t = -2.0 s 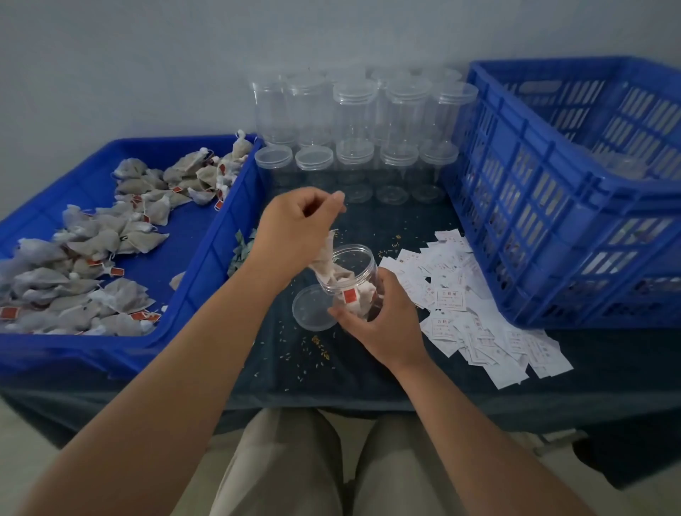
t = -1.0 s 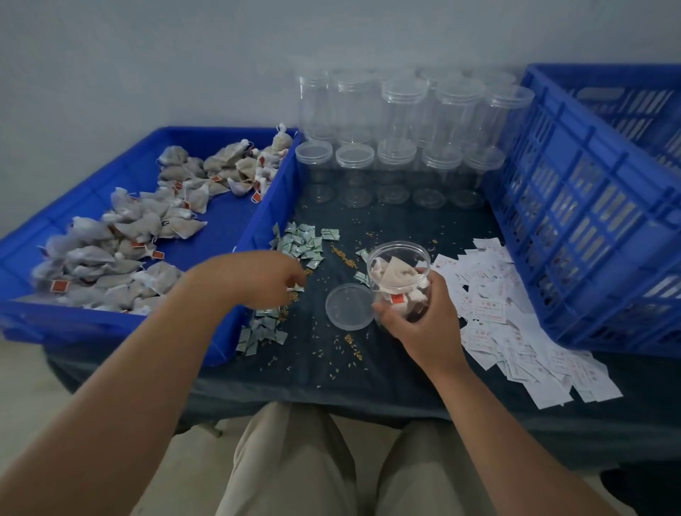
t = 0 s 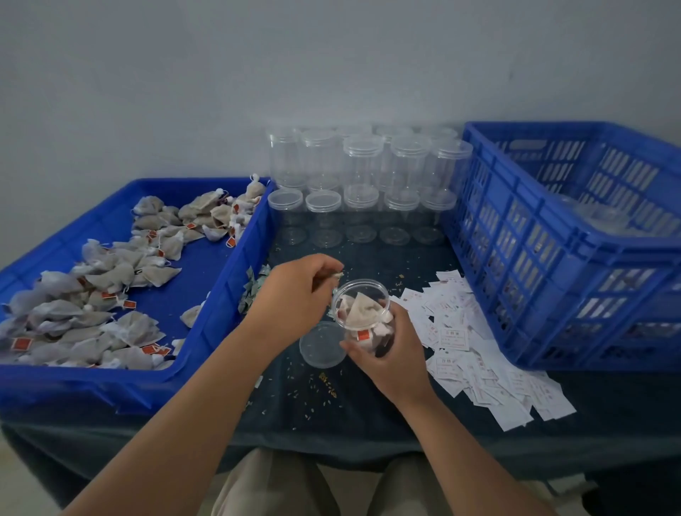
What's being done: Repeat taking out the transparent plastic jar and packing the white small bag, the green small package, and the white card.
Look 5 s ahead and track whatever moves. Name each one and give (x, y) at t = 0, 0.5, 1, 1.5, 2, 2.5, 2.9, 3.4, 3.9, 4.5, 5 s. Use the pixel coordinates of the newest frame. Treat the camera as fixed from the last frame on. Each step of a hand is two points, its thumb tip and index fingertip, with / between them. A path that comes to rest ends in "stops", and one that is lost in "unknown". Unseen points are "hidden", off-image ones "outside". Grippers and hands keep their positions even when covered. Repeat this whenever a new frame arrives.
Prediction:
transparent plastic jar: (365, 317) (393, 325) (422, 322) (419, 322) (417, 324) (402, 329) (404, 329) (390, 337) (402, 352) (398, 352) (402, 347)
clear round jar lid: (322, 346) (322, 346) (322, 346) (322, 346) (322, 346) (322, 346) (328, 343) (361, 293) (398, 322) (393, 314) (407, 328)
small white tea bags: (363, 311) (394, 323) (424, 317) (420, 319) (419, 319) (406, 325) (404, 325) (392, 337) hidden hidden hidden
small green packet: (336, 276) (383, 314) (416, 311) (411, 309) (411, 311) (402, 317) (395, 322) (381, 329) hidden hidden hidden
white printed card: hidden hidden (386, 313) (383, 302) (381, 290) (398, 308) (401, 306) (393, 318) hidden hidden hidden
left hand: (332, 277)/(342, 270) (379, 305)/(389, 304) (378, 302)/(378, 293) (398, 329)/(399, 325) (370, 289)/(372, 304) (402, 315)/(402, 282) (336, 350)/(316, 325) (366, 297)/(360, 289) (435, 322)/(400, 305) (420, 301)/(396, 290) (425, 355)/(428, 304)
right hand: (343, 338)/(374, 305) (370, 345)/(397, 309) (400, 335)/(429, 311) (400, 334)/(424, 312) (399, 334)/(423, 310) (382, 346)/(407, 317) (388, 343)/(410, 315) (375, 354)/(395, 318) (364, 363)/(383, 334) (362, 367)/(383, 326) (369, 366)/(386, 331)

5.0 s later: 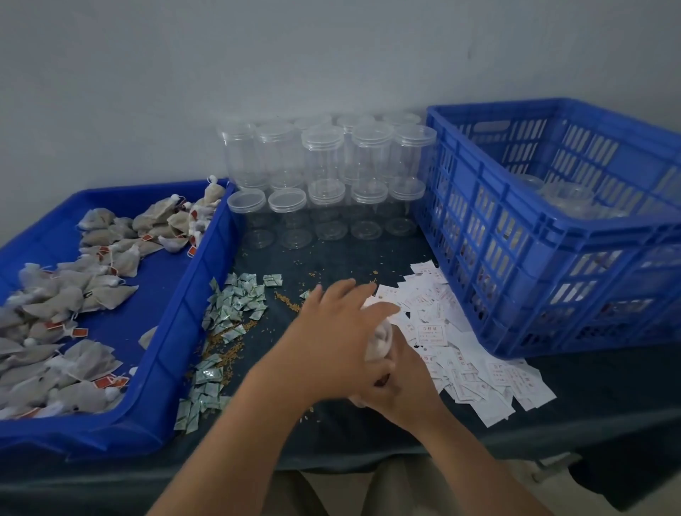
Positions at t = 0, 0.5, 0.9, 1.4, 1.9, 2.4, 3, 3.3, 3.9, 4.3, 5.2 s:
transparent plastic jar: (378, 351) (374, 358) (362, 356) (426, 278) (644, 102) (553, 132) (537, 168) (536, 174) hidden hidden hidden
clear round jar lid: (378, 335) (378, 341) (358, 333) (461, 245) outside (547, 109) (539, 156) (538, 162) hidden hidden hidden
transparent plastic jar: (323, 156) (323, 156) (323, 156) (323, 156) (323, 156) (323, 156) (323, 156) (323, 156) (323, 156) (323, 156) (323, 216)
clear round jar lid: (322, 136) (322, 136) (322, 136) (322, 136) (322, 136) (322, 136) (322, 136) (322, 136) (322, 136) (322, 136) (317, 181)
left hand: (399, 361)/(399, 305) (402, 348)/(401, 339) (390, 328)/(393, 311) (382, 195)/(394, 211) (566, 191)/(536, 219) (553, 191)/(524, 219) (556, 198)/(533, 219) (554, 196)/(529, 217) (413, 276)/(407, 272) (312, 189)/(303, 176) (338, 211)/(298, 128)
right hand: (343, 376)/(359, 336) (354, 391)/(353, 366) (329, 379)/(352, 320) (411, 282)/(431, 207) (637, 63)/outside (540, 134)/(557, 99) (554, 172)/(550, 166) (523, 133)/(532, 140) (409, 226)/(399, 202) (340, 362)/(345, 352) (348, 352)/(368, 312)

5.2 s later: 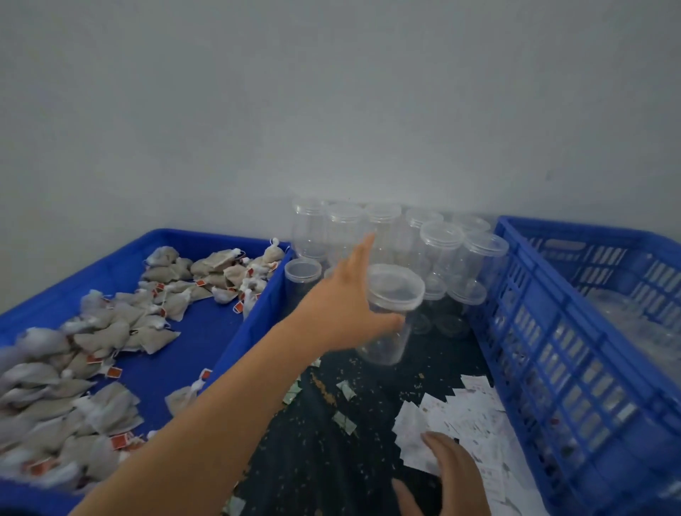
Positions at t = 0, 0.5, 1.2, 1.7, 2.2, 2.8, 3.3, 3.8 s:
transparent plastic jar: (387, 317) (365, 496) (354, 483) (396, 458) (380, 464) (374, 462) (359, 474) (355, 470)
clear round jar lid: (393, 286) (352, 473) (333, 476) (300, 413) (293, 463) stops
small white tea bags: hidden hidden hidden hidden hidden (154, 435) (187, 327) (349, 421)
left hand: (407, 320)/(382, 230) outside/(408, 432) (357, 433)/(353, 420) (307, 401)/(308, 390) (260, 358)/(265, 341) (158, 450)/(150, 430) (181, 318)/(173, 317) (353, 394)/(349, 391)
right hand: (382, 476)/(410, 428) outside/(363, 435) (319, 507)/(367, 443) (353, 492)/(418, 435) (335, 509)/(390, 443) outside/(386, 437) outside/(372, 447) outside/(368, 447)

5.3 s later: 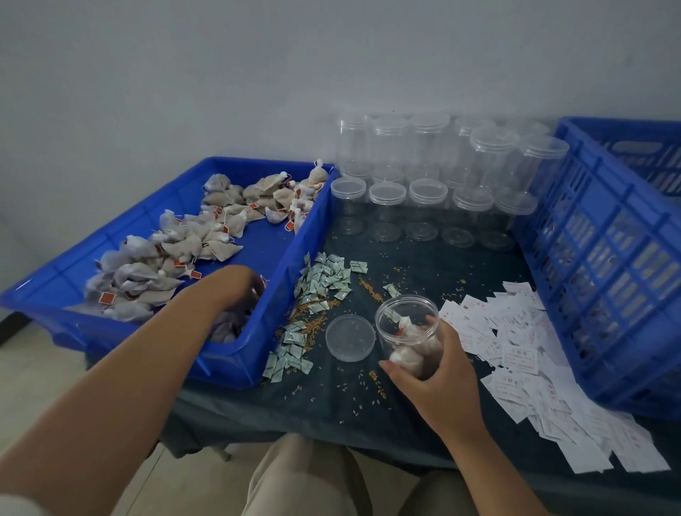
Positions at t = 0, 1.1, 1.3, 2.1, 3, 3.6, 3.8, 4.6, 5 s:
transparent plastic jar: (411, 338) (413, 339) (413, 339) (419, 337) (422, 335) (421, 333) (421, 334) (466, 352) (492, 356)
small white tea bags: (231, 322) (420, 288) (420, 311) (414, 323) (425, 328) (424, 333) (425, 334) (469, 354) (495, 355)
small green packet: hidden hidden hidden hidden hidden hidden hidden (425, 313) (468, 365)
left hand: (251, 302)/(260, 298) (427, 249)/(412, 258) (431, 268)/(421, 279) (379, 276)/(410, 260) (408, 304)/(427, 277) (323, 304)/(342, 298) (302, 330)/(312, 318) (435, 296)/(423, 285) (435, 314)/(440, 312)
right hand: (381, 368)/(419, 323) (383, 365)/(423, 321) (386, 362)/(423, 322) (390, 362)/(429, 319) (392, 358)/(430, 325) (394, 358)/(430, 328) (393, 357)/(429, 330) (432, 384)/(477, 334) (454, 379)/(503, 343)

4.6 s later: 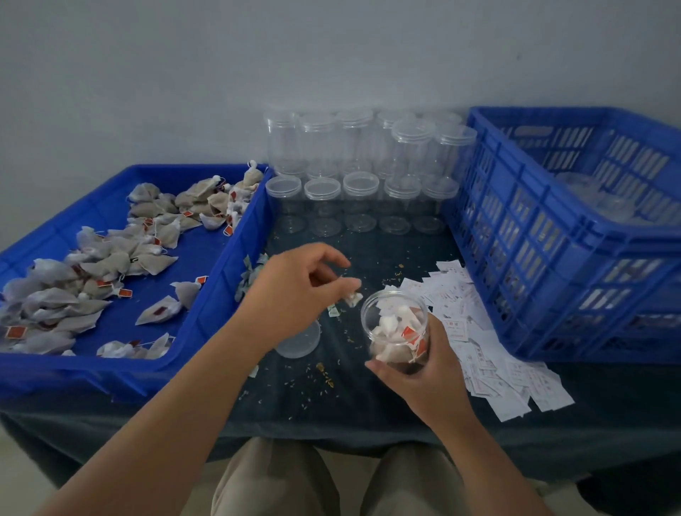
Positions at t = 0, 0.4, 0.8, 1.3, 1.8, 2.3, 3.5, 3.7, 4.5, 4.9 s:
transparent plastic jar: (397, 330) (422, 330) (424, 328) (417, 328) (416, 334) (406, 338) (418, 361) (420, 365) hidden hidden
clear round jar lid: (299, 339) (299, 339) (299, 339) (301, 337) (303, 335) (304, 333) hidden hidden hidden (443, 332)
small white tea bags: (399, 331) (424, 329) (426, 326) (421, 329) (419, 338) (410, 346) hidden hidden hidden hidden
small green packet: (353, 299) (402, 342) hidden hidden hidden (383, 349) hidden hidden hidden hidden
white printed card: hidden (389, 299) (398, 290) (385, 276) (412, 318) (397, 326) hidden hidden hidden hidden
left hand: (360, 281)/(350, 272) (374, 299)/(379, 297) (401, 308)/(404, 310) (383, 265)/(383, 273) (416, 309)/(404, 282) (306, 328)/(300, 298) (475, 371)/(459, 312) (462, 392)/(466, 368) (467, 324)/(428, 304) (443, 337)/(439, 314)
right hand: (369, 364)/(405, 312) (390, 356)/(431, 317) (395, 351)/(432, 319) (389, 351)/(427, 322) (388, 358)/(429, 317) (381, 366)/(416, 327) (377, 365)/(395, 331) (380, 367)/(392, 335) (375, 366)/(391, 326) (381, 367)/(400, 335)

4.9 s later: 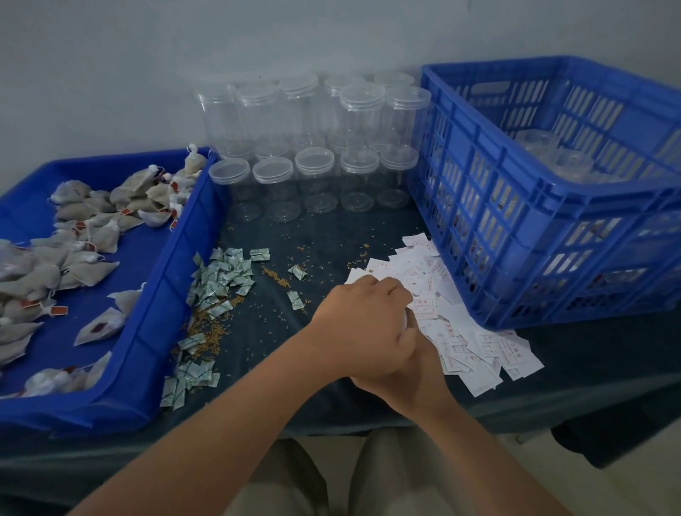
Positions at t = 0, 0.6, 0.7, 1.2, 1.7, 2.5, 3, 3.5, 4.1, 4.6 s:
transparent plastic jar: hidden (358, 365) (360, 362) outside (601, 84) (456, 101) hidden hidden hidden hidden
clear round jar lid: (405, 319) (531, 240) (564, 219) outside (623, 31) (455, 91) hidden hidden hidden hidden
small white tea bags: hidden hidden hidden (677, 80) (593, 96) hidden hidden hidden hidden hidden
white printed card: hidden hidden hidden outside (623, 38) hidden hidden hidden hidden hidden
left hand: (409, 321)/(405, 295) (441, 289)/(406, 244) (434, 250)/(428, 240) (556, 125)/(539, 103) (581, 159)/(545, 185) (568, 141)/(541, 172) (569, 153)/(539, 179) (507, 132)/(520, 136) (285, 194)/(272, 179) (298, 172)/(266, 146)
right hand: (350, 358)/(368, 321) (351, 335)/(351, 282) (358, 333)/(355, 289) outside (594, 47)/(632, 21) (449, 110)/(463, 93) unknown

